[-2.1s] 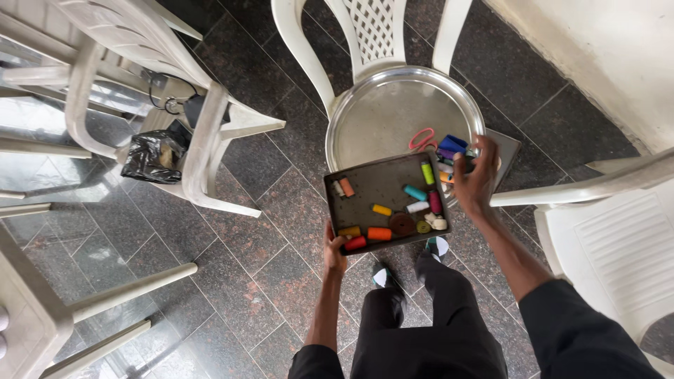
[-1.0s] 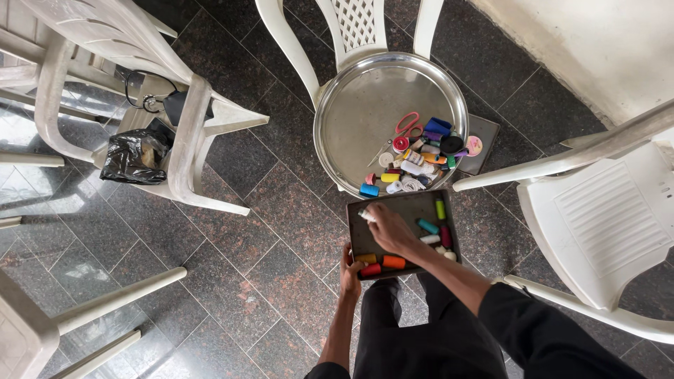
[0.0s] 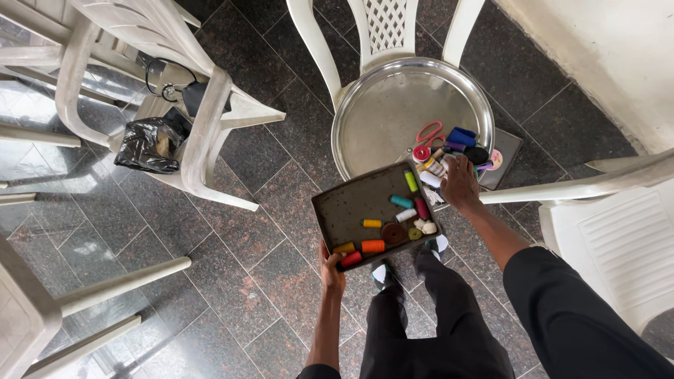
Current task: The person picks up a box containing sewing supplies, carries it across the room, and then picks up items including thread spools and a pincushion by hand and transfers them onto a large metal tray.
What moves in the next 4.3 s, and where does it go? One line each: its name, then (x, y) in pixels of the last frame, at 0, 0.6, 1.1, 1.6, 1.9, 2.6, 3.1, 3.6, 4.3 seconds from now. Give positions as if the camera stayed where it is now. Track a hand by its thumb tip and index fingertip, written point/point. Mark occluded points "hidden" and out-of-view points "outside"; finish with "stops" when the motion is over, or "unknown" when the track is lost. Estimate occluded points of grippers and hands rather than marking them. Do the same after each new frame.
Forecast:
dark rectangular metal box: (377, 215) (373, 202) (376, 238) (375, 236) (369, 237) (371, 236) (367, 232) (367, 232) (371, 222)
teal thread spool: (401, 201) (400, 187) (397, 226) (394, 238) (392, 243) (394, 242) (447, 188) (465, 181) (453, 186)
white thread spool: (405, 215) (405, 201) hidden hidden hidden hidden (437, 186) hidden hidden
small yellow thread spool: (372, 223) (371, 211) (373, 247) (381, 237) (382, 238) (384, 234) (383, 232) (385, 231) (389, 223)
orange thread spool: (373, 246) (373, 234) (372, 270) (370, 268) (366, 270) (368, 269) (364, 265) (368, 266) (371, 257)
red thread spool: (351, 259) (351, 249) (350, 279) (348, 278) (343, 280) (346, 280) (343, 277) (346, 280) (349, 271)
mustard thread spool: (344, 248) (342, 238) (343, 269) (340, 268) (337, 270) (340, 269) (336, 268) (338, 270) (341, 261)
brown round disc: (393, 234) (393, 221) (392, 258) (390, 260) (387, 260) (389, 257) (384, 252) (388, 252) (390, 243)
olive green round button: (415, 233) (415, 220) (412, 258) hidden hidden hidden (404, 250) (409, 248) (412, 239)
small cream lump: (425, 226) (422, 213) hidden hidden hidden hidden (418, 242) (422, 240) (426, 231)
left hand: (342, 258)/(331, 233) (343, 250)/(330, 225) (342, 280)/(330, 250) (339, 278)/(328, 250) (335, 278)/(326, 254) (337, 279)/(329, 255) (335, 276)/(325, 256) (336, 280)/(324, 253) (340, 272)/(328, 247)
right hand: (444, 180)/(448, 157) (407, 182)/(413, 163) (390, 228)/(399, 198) (395, 258)/(395, 227) (397, 254)/(391, 231) (400, 252)/(394, 235) (436, 193)/(444, 184) (455, 183)/(471, 174) (446, 197)/(462, 178)

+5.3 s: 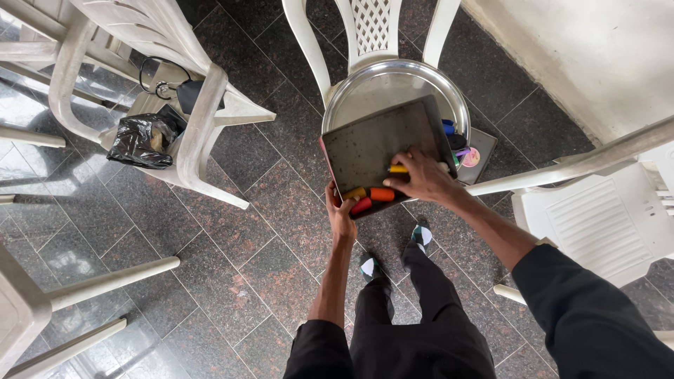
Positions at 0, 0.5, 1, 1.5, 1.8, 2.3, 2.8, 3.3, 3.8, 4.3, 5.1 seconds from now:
dark rectangular metal box: (388, 157) (386, 206) (389, 215) (389, 217) (383, 214) (345, 206) (353, 197) (379, 156) (367, 154) (358, 165) (367, 183)
small yellow thread spool: (398, 168) (383, 194) (369, 218) (355, 241) (369, 222) (448, 150) hidden hidden hidden hidden hidden
orange thread spool: (382, 194) (365, 239) (357, 250) (364, 249) (376, 230) (447, 161) (435, 170) stops
red thread spool: (361, 205) hidden hidden hidden (368, 249) (431, 169) (427, 170) (424, 171) stops
mustard thread spool: (354, 194) (348, 228) (352, 228) (357, 228) (359, 228) (439, 147) (433, 152) (410, 136) (385, 119) (356, 99) (356, 99)
olive green round button: hidden hidden (408, 240) (410, 241) (396, 235) (373, 226) (383, 215) (408, 180) (398, 175) (391, 178) (403, 187)
small cream lump: (431, 211) (430, 217) (431, 221) (433, 225) (427, 222) (393, 206) (404, 195) (435, 160) (422, 156) hidden hidden
left hand: (355, 200)/(340, 178) (355, 236)/(344, 221) (352, 243)/(346, 231) (350, 245)/(346, 234) (345, 242)/(339, 231) (316, 240)/(311, 233) (323, 234)/(314, 223) (344, 198)/(336, 188) (343, 195)/(328, 185) (345, 205)/(318, 196) (349, 220)/(334, 211)
right hand: (385, 186)/(394, 163) (355, 252)/(352, 218) (355, 254)/(352, 224) (353, 263)/(350, 236) (360, 245)/(361, 219) (429, 163)/(446, 139) (423, 169)/(435, 148) (415, 185)/(428, 156) (422, 156)/(425, 144) (393, 187)/(389, 167) (404, 195)/(403, 182)

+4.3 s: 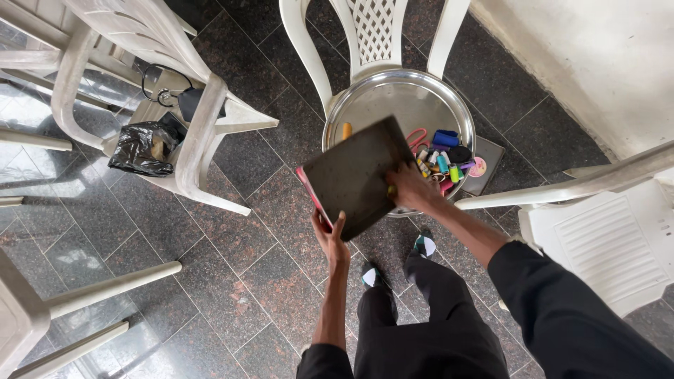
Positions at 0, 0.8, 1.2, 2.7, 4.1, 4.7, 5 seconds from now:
dark rectangular metal box: (358, 177) (367, 195) (355, 195) (351, 177) (359, 242) (326, 282) (309, 298)
olive green round button: (392, 191) (403, 199) (449, 164) hidden hidden hidden hidden
left hand: (344, 217)/(317, 206) (348, 232)/(333, 221) (336, 236)/(319, 225) (328, 220)/(316, 208) (299, 278)/(296, 248) (246, 298)/(254, 263) (220, 292)/(238, 264)
right hand: (393, 200)/(389, 179) (404, 207)/(404, 194) (446, 171)/(453, 157) (454, 146)/(464, 145) (438, 255)/(435, 218) (417, 329)/(414, 270) outside/(404, 308)

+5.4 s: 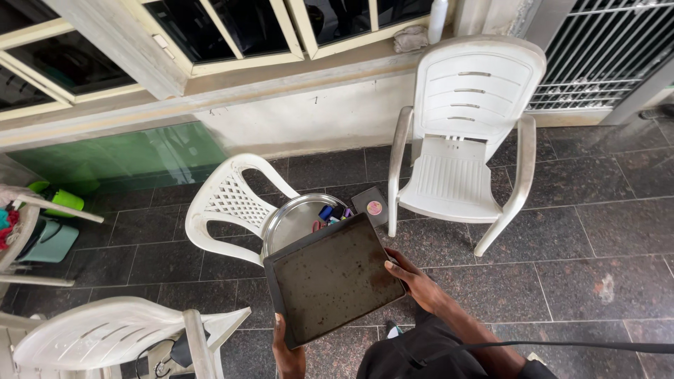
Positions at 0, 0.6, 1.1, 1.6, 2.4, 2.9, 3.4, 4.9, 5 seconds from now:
dark rectangular metal box: (335, 280) (393, 262) (477, 258) (621, 284) outside outside outside outside outside
left hand: (275, 317)/(288, 302) (317, 282)/(327, 269) (389, 253)/(396, 243) (507, 237)/(515, 231) outside outside outside outside outside
right hand: (390, 264)/(383, 250) (468, 266)/(456, 246) (579, 292)/(563, 268) outside outside outside outside outside outside

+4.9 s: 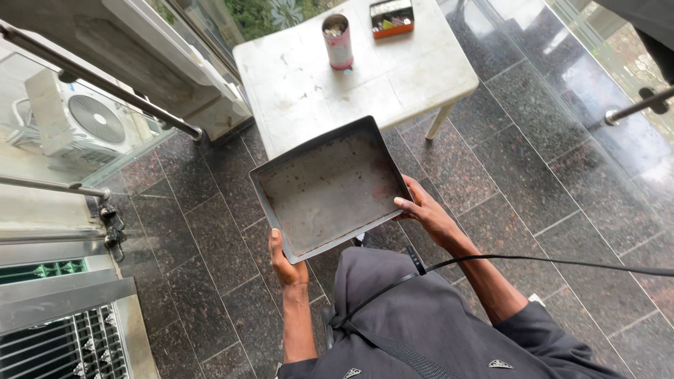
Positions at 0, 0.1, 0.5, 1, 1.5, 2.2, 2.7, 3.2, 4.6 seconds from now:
dark rectangular metal box: (331, 188) (327, 179) (308, 153) (296, 129) (309, 95) (302, 92) (288, 88) (290, 96) (298, 103)
left hand: (271, 233)/(281, 217) (268, 221)/(277, 205) (254, 198)/(264, 187) (255, 174)/(260, 171) (281, 151)/(276, 151) (280, 144)/(273, 149) (266, 129)/(262, 131) (270, 128)/(262, 129) (280, 126)/(268, 120)
right hand: (397, 201)/(394, 176) (391, 190)/(389, 167) (368, 159)/(366, 142) (353, 124)/(352, 111) (371, 79)/(365, 68) (357, 76)/(351, 64) (335, 80)/(334, 71) (332, 94)/(332, 84) (328, 113)/(340, 103)

